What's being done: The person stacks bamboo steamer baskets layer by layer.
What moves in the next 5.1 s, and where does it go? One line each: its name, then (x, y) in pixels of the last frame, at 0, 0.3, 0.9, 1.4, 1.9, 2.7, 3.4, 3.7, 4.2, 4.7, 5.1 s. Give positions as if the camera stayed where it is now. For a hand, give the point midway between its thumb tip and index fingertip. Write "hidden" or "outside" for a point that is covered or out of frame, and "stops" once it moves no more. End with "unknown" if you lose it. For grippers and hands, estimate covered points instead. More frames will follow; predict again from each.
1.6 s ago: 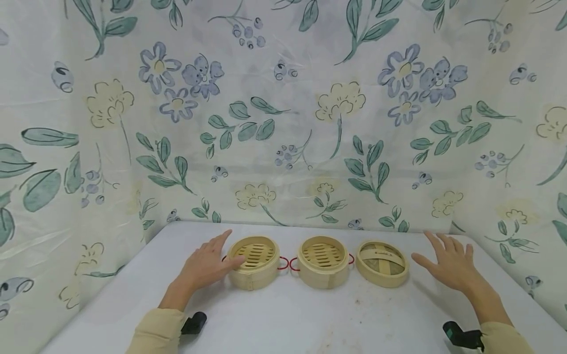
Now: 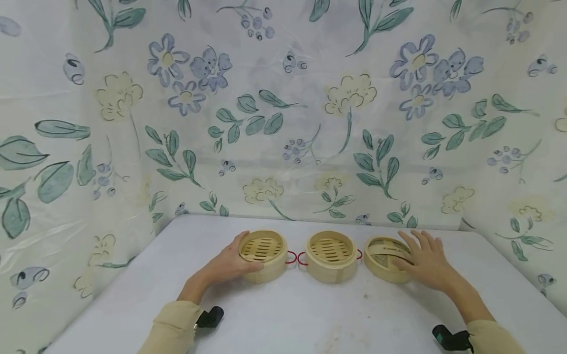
right hand: (380, 244) (365, 247) (350, 249) (331, 252) (324, 247) (317, 244) (317, 250) (318, 251) (319, 250) stops

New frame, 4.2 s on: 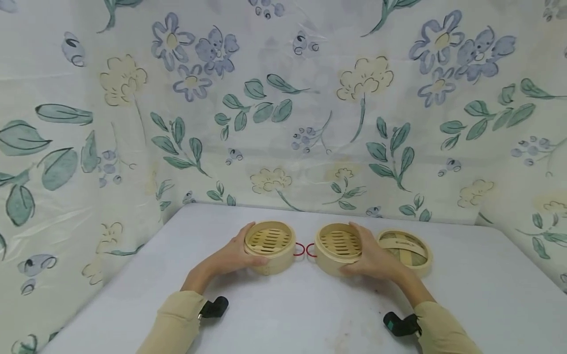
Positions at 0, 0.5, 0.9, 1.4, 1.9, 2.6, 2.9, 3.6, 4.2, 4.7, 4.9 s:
bamboo steamer basket with red handles: (270, 247) (270, 247) (270, 247) (270, 248) (271, 248) (282, 251) (284, 252) (282, 258) (283, 265) stops
bamboo steamer basket with red handles: (339, 249) (340, 249) (339, 247) (345, 243) (347, 239) (344, 230) (334, 227) (297, 224) (284, 226) (280, 231) (280, 232)
right hand: (328, 243) (330, 241) (330, 240) (335, 238) (337, 234) (335, 225) (326, 223) (289, 219) (275, 221) (271, 225) (270, 227)

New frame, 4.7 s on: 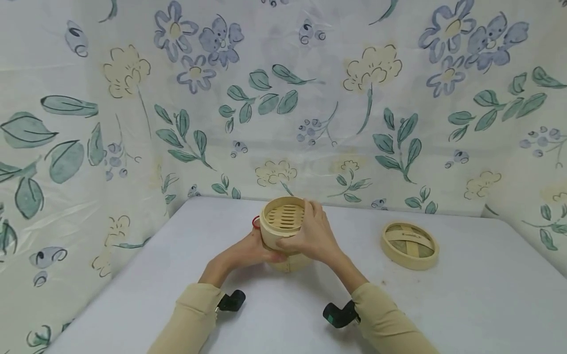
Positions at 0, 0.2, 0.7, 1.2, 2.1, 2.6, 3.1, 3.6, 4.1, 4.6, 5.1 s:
right hand: (276, 218) (275, 220) (274, 221) (276, 221) (279, 221) (287, 218) (308, 212) (318, 213) (344, 218) (377, 225) (382, 231)

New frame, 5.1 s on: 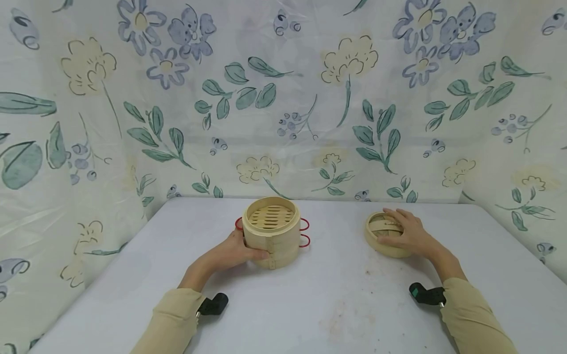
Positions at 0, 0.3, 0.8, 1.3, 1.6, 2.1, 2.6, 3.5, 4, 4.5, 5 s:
woven bamboo steamer lid: (392, 234) (391, 234) (392, 234) (391, 234) (392, 234) (390, 232) (385, 231) (370, 221) (350, 212) (327, 197) (297, 192)
right hand: (365, 223) (364, 227) (364, 229) (363, 228) (364, 227) (363, 225) (359, 224) (344, 210) (325, 203) (304, 188) (275, 183)

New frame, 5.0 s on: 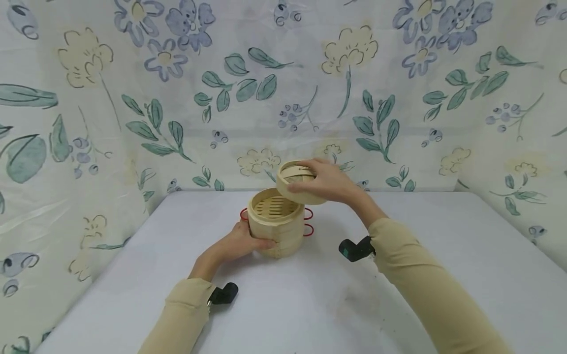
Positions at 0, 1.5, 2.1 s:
woven bamboo steamer lid: (302, 183) (273, 200) (273, 200)
right hand: (278, 175) (246, 195) (246, 195)

